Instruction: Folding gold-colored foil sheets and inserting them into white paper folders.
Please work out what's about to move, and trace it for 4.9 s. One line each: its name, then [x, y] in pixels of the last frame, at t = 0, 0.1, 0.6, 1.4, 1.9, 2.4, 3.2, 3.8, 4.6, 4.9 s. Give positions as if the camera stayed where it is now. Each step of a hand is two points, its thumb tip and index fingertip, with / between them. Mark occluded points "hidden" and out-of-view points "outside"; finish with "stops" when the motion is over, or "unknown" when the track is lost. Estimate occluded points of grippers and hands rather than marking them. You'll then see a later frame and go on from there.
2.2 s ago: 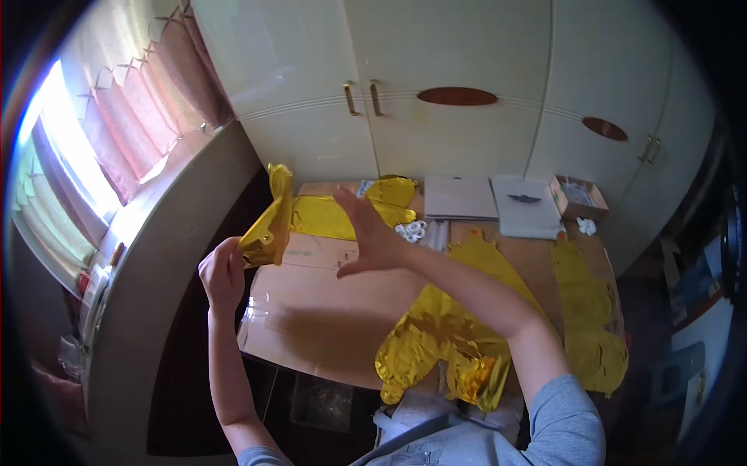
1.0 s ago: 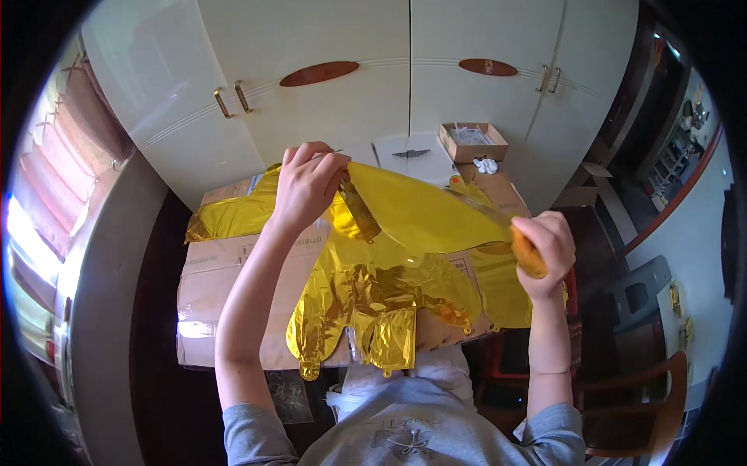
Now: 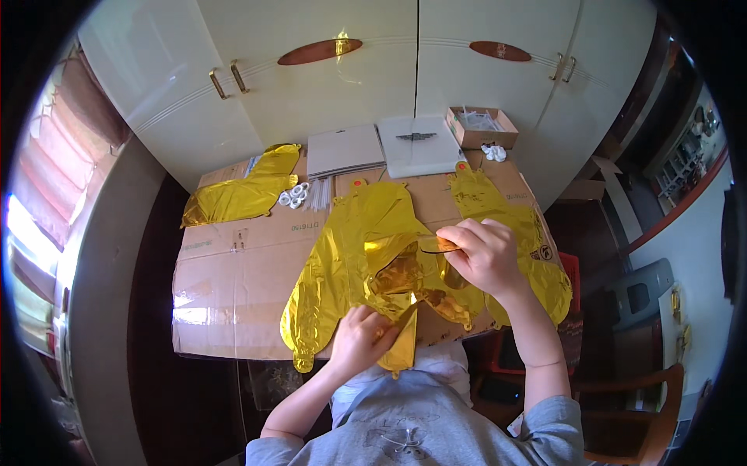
gold foil sheet: [406, 268] [406, 270] [417, 310] [412, 315] [411, 313] [411, 315] [410, 319] [409, 307] stops
left hand: [393, 331]/[384, 326] [411, 336]/[402, 332] [395, 315]/[388, 301] [377, 291]/[368, 289] [372, 297]/[379, 286] [380, 301]/[371, 292] [373, 295]/[371, 277] [378, 304]/[371, 267] [400, 308]/[398, 272] [398, 311]/[396, 272]
right hand: [444, 245]/[446, 234] [444, 245]/[445, 236] [441, 271]/[436, 263] [447, 270]/[442, 267] [445, 270]/[444, 266] [446, 273]/[442, 269] [442, 282]/[442, 282] [417, 353]/[418, 347] [430, 342]/[428, 336] [421, 355]/[424, 342]

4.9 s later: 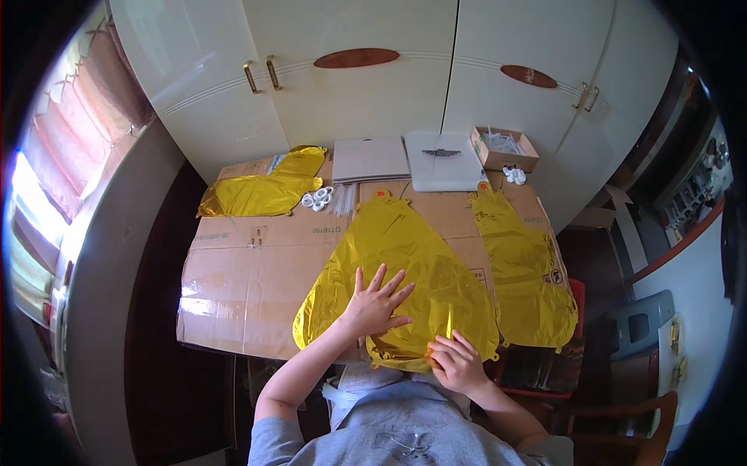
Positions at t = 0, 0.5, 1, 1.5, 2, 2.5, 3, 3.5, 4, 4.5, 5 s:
gold foil sheet: [426, 320] [428, 324] [430, 322] [428, 323] [429, 329] [428, 330] [427, 335] [420, 334] [401, 332] [403, 339] [402, 339]
left hand: [410, 322]/[412, 283] [408, 322]/[411, 283] [410, 322]/[411, 284] [409, 323]/[404, 288] [409, 299]/[403, 279] [414, 290]/[418, 281] [415, 292]/[419, 282] [418, 291]/[421, 282] [418, 317]/[421, 283] stops
right hand: [429, 366]/[434, 354] [435, 269]/[444, 253] [437, 269]/[431, 273] [420, 287]/[416, 262] [419, 295]/[415, 247] [428, 299]/[435, 253] [478, 364]/[461, 356] [429, 362]/[433, 341] [398, 372]/[398, 346] [441, 354]/[438, 338] [432, 359]/[429, 340]

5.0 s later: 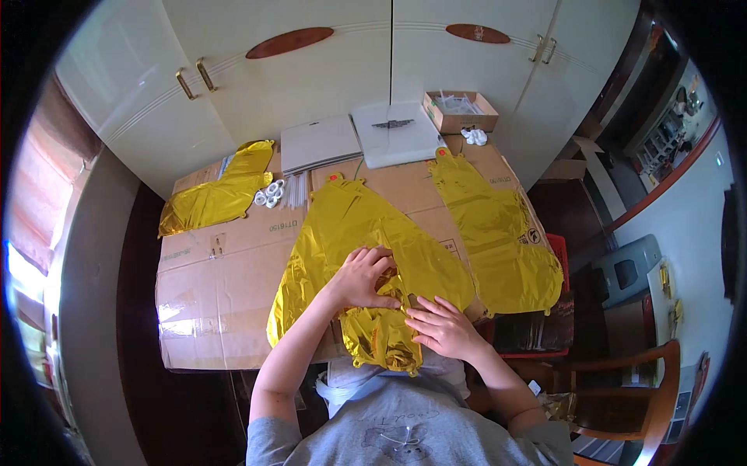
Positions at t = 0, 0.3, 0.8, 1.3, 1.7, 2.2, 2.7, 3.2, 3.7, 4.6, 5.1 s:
A-shaped gold foil sheet: [356, 231] [356, 231] [356, 231] [356, 231] [356, 231] [356, 231] [356, 231] [356, 231] [356, 231] [356, 231] [347, 243]
left hand: [396, 305]/[392, 265] [393, 310]/[392, 263] [393, 310]/[392, 263] [394, 311]/[393, 263] [393, 309]/[393, 262] [393, 309]/[391, 263] [392, 309]/[391, 262] [393, 310]/[393, 264] [398, 315]/[396, 270] [386, 299]/[372, 260] [293, 332]/[265, 330]
right hand: [416, 341]/[409, 323] [413, 335]/[410, 319] [413, 337]/[399, 294] [426, 342]/[415, 326] [423, 342]/[416, 337] [426, 362]/[424, 359] [410, 329]/[407, 308] [411, 330]/[403, 292] [410, 330]/[402, 295] [411, 319]/[402, 289] [369, 293]/[362, 260]

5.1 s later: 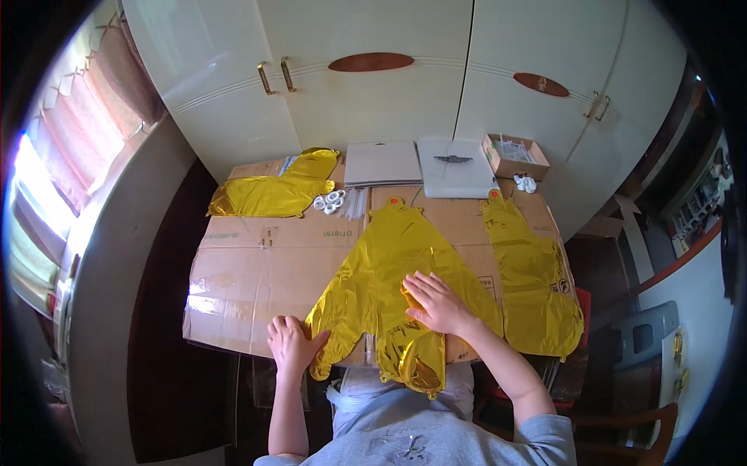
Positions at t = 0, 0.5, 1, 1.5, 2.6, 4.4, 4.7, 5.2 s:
gold foil sheet: [411, 344] [413, 343] [426, 356] stops
A-shaped gold foil sheet: [394, 262] [400, 262] [416, 259] [416, 258] [419, 261] stops
left hand: [324, 334]/[297, 326] [362, 331]/[353, 330] [418, 328]/[409, 317] [387, 289]/[378, 252] [390, 296]/[381, 250] unknown
right hand: [406, 312]/[406, 281] [408, 309]/[406, 284] [409, 296]/[411, 283] [424, 294]/[419, 288] [434, 296]/[429, 294] [440, 288]/[435, 273] [403, 320]/[395, 298] [399, 335]/[385, 323]

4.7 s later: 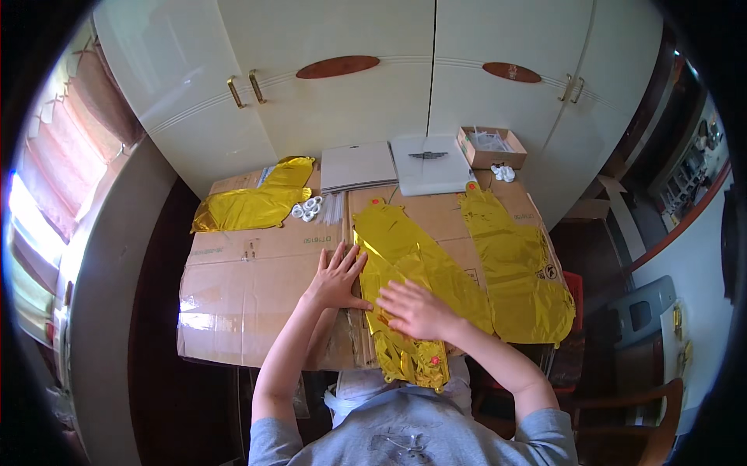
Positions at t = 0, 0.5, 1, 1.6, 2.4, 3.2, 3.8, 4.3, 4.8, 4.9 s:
left hand: [371, 309]/[363, 252] [371, 275]/[357, 238] [369, 287]/[355, 233] [372, 273]/[354, 230] [375, 304]/[377, 272] unknown
right hand: [389, 320]/[379, 299] [387, 335]/[372, 324] [385, 334]/[370, 324] [387, 345]/[370, 339] [395, 336]/[379, 323] [397, 336]/[381, 323] [397, 338]/[384, 321] [421, 303]/[419, 274] stops

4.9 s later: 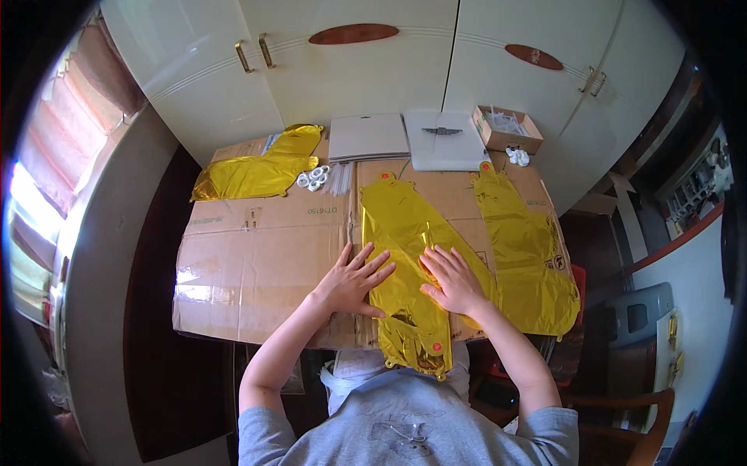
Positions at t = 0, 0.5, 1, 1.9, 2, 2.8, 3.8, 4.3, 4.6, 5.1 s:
left hand: [384, 317]/[393, 263] [382, 318]/[389, 260] [383, 285]/[371, 234] [373, 271]/[359, 210] [373, 271]/[359, 210] [381, 244]/[366, 199] unknown
right hand: [423, 287]/[425, 254] [422, 288]/[423, 257] [399, 312]/[389, 287] [379, 314]/[368, 292] [380, 317]/[367, 298] [385, 325]/[366, 315] [475, 284]/[486, 272] [413, 300]/[415, 286] [456, 287]/[463, 272] [481, 287]/[485, 274]

